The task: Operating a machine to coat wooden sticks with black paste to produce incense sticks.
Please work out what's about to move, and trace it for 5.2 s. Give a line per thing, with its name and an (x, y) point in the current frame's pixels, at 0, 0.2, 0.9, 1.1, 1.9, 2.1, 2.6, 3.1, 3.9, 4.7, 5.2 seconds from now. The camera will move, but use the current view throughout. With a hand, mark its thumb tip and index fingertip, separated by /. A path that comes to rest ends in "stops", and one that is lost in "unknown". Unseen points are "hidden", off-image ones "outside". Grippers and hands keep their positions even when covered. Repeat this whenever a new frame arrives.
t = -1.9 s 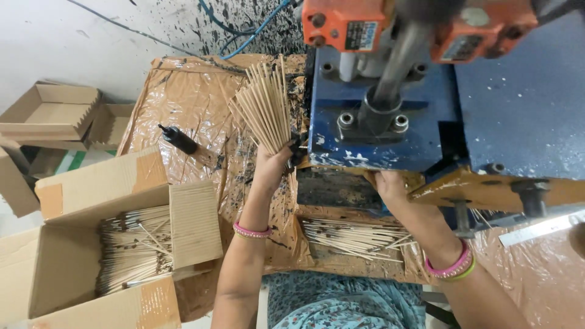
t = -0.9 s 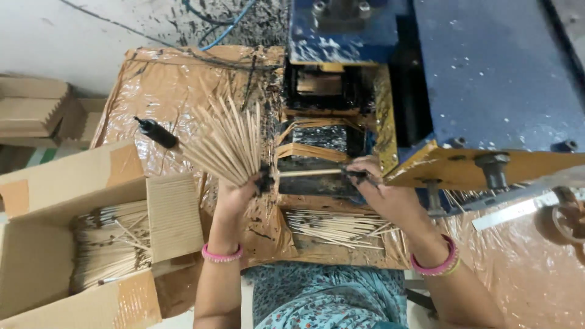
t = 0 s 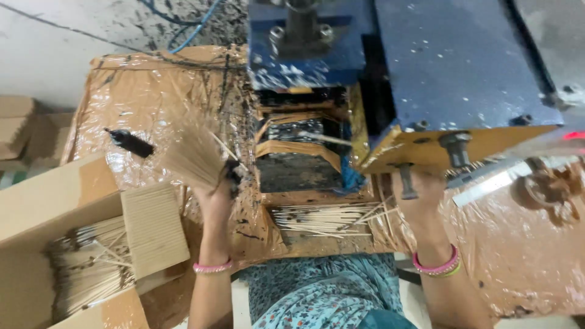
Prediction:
bundle of wooden sticks: (192, 154) (177, 192) (198, 99) (213, 93) (266, 192) (229, 144) (209, 91) (184, 178) (200, 85) (192, 211) (195, 140)
single wooden stick: hidden hidden hidden hidden (316, 188) (299, 172) (267, 128) hidden hidden hidden hidden
left hand: (226, 176)/(224, 160) (220, 207)/(221, 205) (233, 142)/(234, 131) (242, 135)/(245, 121) (267, 218)/(264, 211) (246, 186)/(246, 157) (236, 134)/(239, 122) (219, 191)/(214, 181) (230, 125)/(230, 121) (221, 222)/(216, 211) (227, 167)/(222, 159)
right hand: (401, 167)/(400, 167) (454, 173)/(456, 164) (323, 141)/(310, 134) (343, 149)/(343, 146) (378, 193)/(377, 186) (348, 171)/(342, 162) (327, 146)/(322, 134) (416, 165)/(418, 163) (315, 133)/(303, 123) (438, 173)/(439, 157) (327, 152)/(318, 141)

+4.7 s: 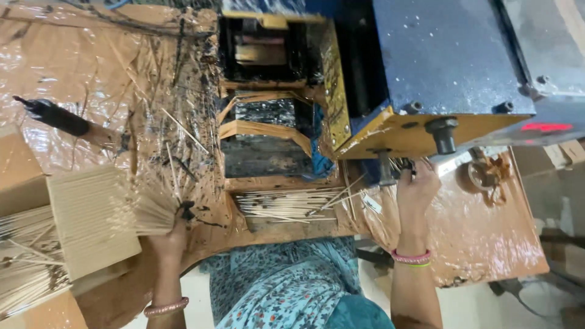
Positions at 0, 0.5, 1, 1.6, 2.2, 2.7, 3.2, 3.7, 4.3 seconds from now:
bundle of wooden sticks: (148, 206) (155, 127) (158, 70) (167, 215) (151, 62) (170, 63) (176, 178) (141, 77) (157, 82)
single wooden stick: hidden (254, 147) (241, 107) hidden hidden hidden hidden hidden hidden
single wooden stick: hidden hidden hidden hidden (243, 104) (257, 103) hidden hidden hidden
left hand: (183, 216)/(177, 205) (193, 159)/(188, 150) (203, 114)/(204, 108) (195, 214)/(189, 204) (192, 108)/(194, 101) (208, 105)/(210, 100) (210, 194)/(208, 178) (190, 119)/(187, 107) (200, 116)/(199, 106)
right hand: (409, 170)/(411, 155) (305, 146)/(297, 134) (310, 126)/(309, 117) (405, 168)/(413, 152) (297, 118)/(282, 109) (311, 116)/(302, 104) (370, 174)/(374, 157) (293, 127)/(281, 118) (313, 121)/(305, 109)

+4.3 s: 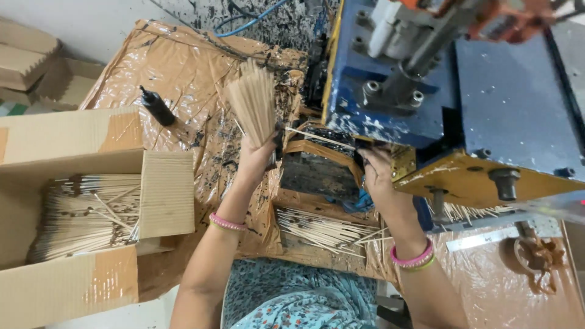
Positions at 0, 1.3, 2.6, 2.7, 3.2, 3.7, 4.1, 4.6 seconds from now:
bundle of wooden sticks: (251, 103) (272, 86) (263, 84) (265, 84) (245, 162) (305, 200) (271, 81) (260, 95)
single wooden stick: hidden hidden (319, 134) (315, 132) (363, 159) hidden hidden hidden
single wooden stick: hidden hidden hidden hidden hidden (326, 205) (324, 134) (325, 136)
left hand: (276, 137)/(277, 129) (282, 128)/(286, 124) (279, 126)/(284, 117) (279, 127)/(285, 118) (254, 179)/(255, 172) (284, 212)/(291, 204) (288, 124)/(290, 119) (282, 135)/(284, 133)
right hand: (371, 166)/(366, 153) (363, 166)/(362, 157) (362, 157)/(351, 143) (364, 162)/(356, 144) (397, 189)/(393, 178) (353, 209)/(353, 199) (371, 153)/(361, 142) (369, 156)/(363, 146)

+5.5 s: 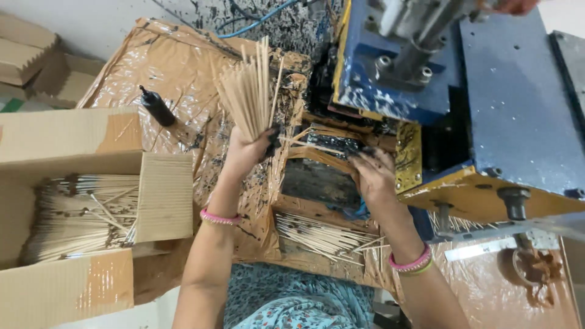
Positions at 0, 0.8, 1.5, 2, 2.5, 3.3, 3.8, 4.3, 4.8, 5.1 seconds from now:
bundle of wooden sticks: (247, 95) (219, 158) (247, 107) (261, 97) (205, 174) (271, 93) (239, 135) (279, 191) (261, 92) (258, 105)
single wooden stick: hidden hidden (318, 156) (317, 142) hidden hidden hidden hidden hidden hidden
single wooden stick: hidden hidden hidden hidden hidden (318, 141) (364, 169) hidden hidden hidden
single wooden stick: hidden hidden hidden hidden hidden hidden hidden (335, 203) (318, 137) (322, 140)
left hand: (269, 138)/(272, 134) (247, 182)/(248, 174) (270, 149)/(272, 140) (280, 140)/(284, 134) (240, 193)/(242, 185) (285, 130)/(287, 130) (261, 150)/(265, 145) (287, 207)/(300, 191) (278, 131)/(280, 122) (276, 140)/(283, 137)
right hand: (361, 175)/(354, 162) (446, 221)/(448, 212) (363, 179)/(358, 170) (366, 167)/(363, 159) (464, 231)/(471, 224) (371, 175)/(361, 156) (407, 207)/(408, 206) (372, 206)/(374, 195) (367, 168)/(359, 147) (371, 167)/(366, 157)

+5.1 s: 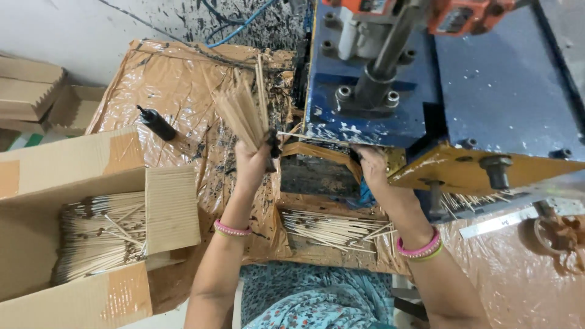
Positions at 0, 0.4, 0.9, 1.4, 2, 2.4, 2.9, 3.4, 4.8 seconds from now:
bundle of wooden sticks: (244, 110) (226, 185) (235, 104) (247, 105) (231, 207) (233, 109) (255, 96) (213, 166) (222, 153)
single wooden stick: hidden (281, 172) (306, 137) (301, 135) hidden hidden hidden hidden hidden
single wooden stick: hidden hidden hidden hidden (278, 184) (307, 145) (302, 135) hidden hidden
left hand: (267, 143)/(273, 139) (257, 198)/(258, 188) (261, 142)/(265, 134) (273, 134)/(275, 134) (252, 214)/(255, 207) (262, 143)/(265, 139) (279, 134)/(279, 128) (247, 188)/(249, 185) (249, 178)/(251, 168)
right hand: (365, 159)/(359, 150) (454, 209)/(467, 202) (354, 153)/(345, 146) (362, 154)/(364, 152) (413, 209)/(419, 204) (355, 162)/(344, 153) (363, 155)/(363, 146) (480, 206)/(486, 195) (446, 193)/(446, 192)

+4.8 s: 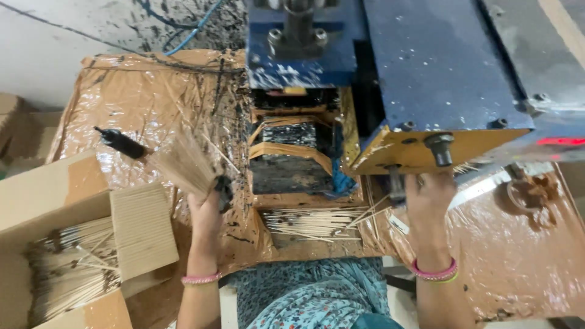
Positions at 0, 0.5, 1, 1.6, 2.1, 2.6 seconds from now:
bundle of wooden sticks: (186, 166) (233, 163) (209, 105) (177, 211) (232, 152) (207, 161)
single wooden stick: hidden (294, 183) (268, 135) hidden hidden hidden
single wooden stick: hidden hidden hidden hidden (305, 174) (287, 184)
left hand: (218, 187)/(218, 177) (248, 188)/(252, 165) (238, 137)/(240, 136) (206, 222)/(204, 215) (249, 178)/(250, 162) (230, 190)/(231, 180)
right hand: (410, 172)/(410, 171) (341, 181)/(338, 174) (336, 153)/(333, 147) (422, 179)/(425, 174) (340, 175)/(336, 167) (340, 195)/(335, 173)

